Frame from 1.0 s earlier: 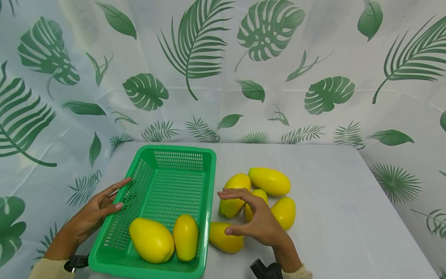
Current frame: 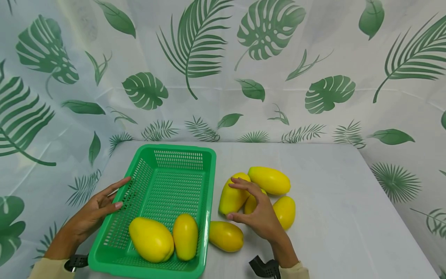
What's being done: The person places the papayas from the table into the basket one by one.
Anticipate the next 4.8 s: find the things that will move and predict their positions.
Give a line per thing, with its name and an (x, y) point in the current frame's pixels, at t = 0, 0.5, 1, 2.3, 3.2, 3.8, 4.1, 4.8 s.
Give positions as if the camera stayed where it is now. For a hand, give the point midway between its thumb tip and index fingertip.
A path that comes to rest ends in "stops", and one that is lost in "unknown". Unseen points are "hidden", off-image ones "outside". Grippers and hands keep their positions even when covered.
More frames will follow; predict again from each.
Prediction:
large yellow papaya: (234, 195) (234, 195) (234, 195) (232, 200) (230, 200) (230, 195) (232, 192) (215, 188)
right hand: (236, 198) (228, 197) (225, 194) (231, 194) (232, 193) (233, 189) (234, 185) (218, 183)

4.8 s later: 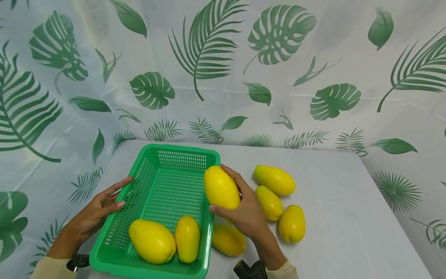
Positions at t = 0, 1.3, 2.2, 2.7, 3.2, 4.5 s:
large yellow papaya: (222, 191) (196, 193) (184, 197) (182, 197) (179, 197) (173, 201)
right hand: (224, 185) (198, 187) (186, 191) (182, 191) (179, 195) (171, 201)

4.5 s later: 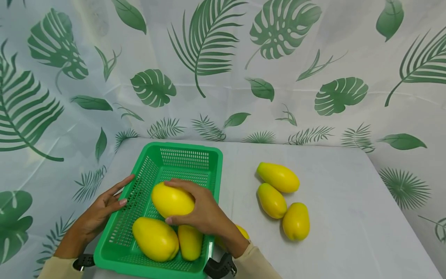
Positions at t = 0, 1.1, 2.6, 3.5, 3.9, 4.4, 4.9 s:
large yellow papaya: (174, 201) (164, 183) stops
right hand: (173, 199) (196, 185) (220, 192) (228, 201) (228, 206) (230, 212) (231, 215)

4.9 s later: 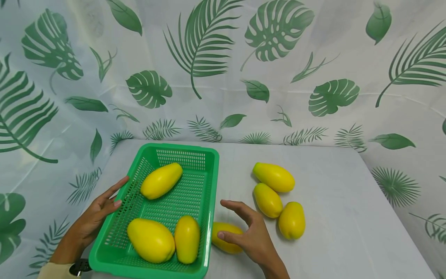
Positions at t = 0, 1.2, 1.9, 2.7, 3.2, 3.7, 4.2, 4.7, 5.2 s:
small yellow papaya: (228, 238) (227, 235) (228, 235) (230, 231) (232, 228) (232, 223) (232, 222) (234, 221) (235, 219)
right hand: (228, 215) (223, 230) (225, 230) (229, 227) (230, 224) (231, 220) (231, 218) (233, 217) (235, 215)

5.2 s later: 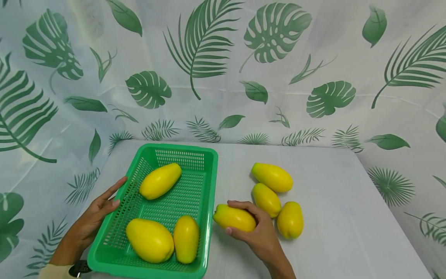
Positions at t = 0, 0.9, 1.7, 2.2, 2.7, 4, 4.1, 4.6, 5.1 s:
small yellow papaya: (234, 219) (228, 215) (219, 211) (213, 209) (209, 209) (205, 208) (205, 208) (189, 211) (195, 184)
right hand: (234, 215) (229, 210) (219, 207) (214, 206) (209, 206) (205, 205) (205, 205) (203, 205) (208, 202)

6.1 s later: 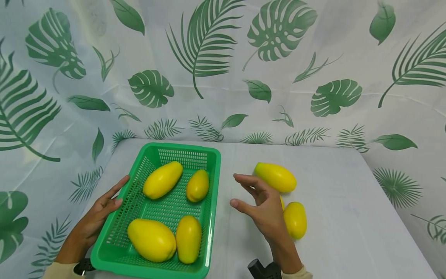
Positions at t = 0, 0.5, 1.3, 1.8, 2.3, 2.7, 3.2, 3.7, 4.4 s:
plump yellow papaya: (294, 221) (294, 221) (294, 221) (294, 221) (294, 221) (294, 221) (294, 221) (303, 226) (298, 228)
right hand: (241, 188) (255, 185) (274, 183) (272, 184) (272, 187) (286, 193) (293, 203) (293, 206) (290, 210)

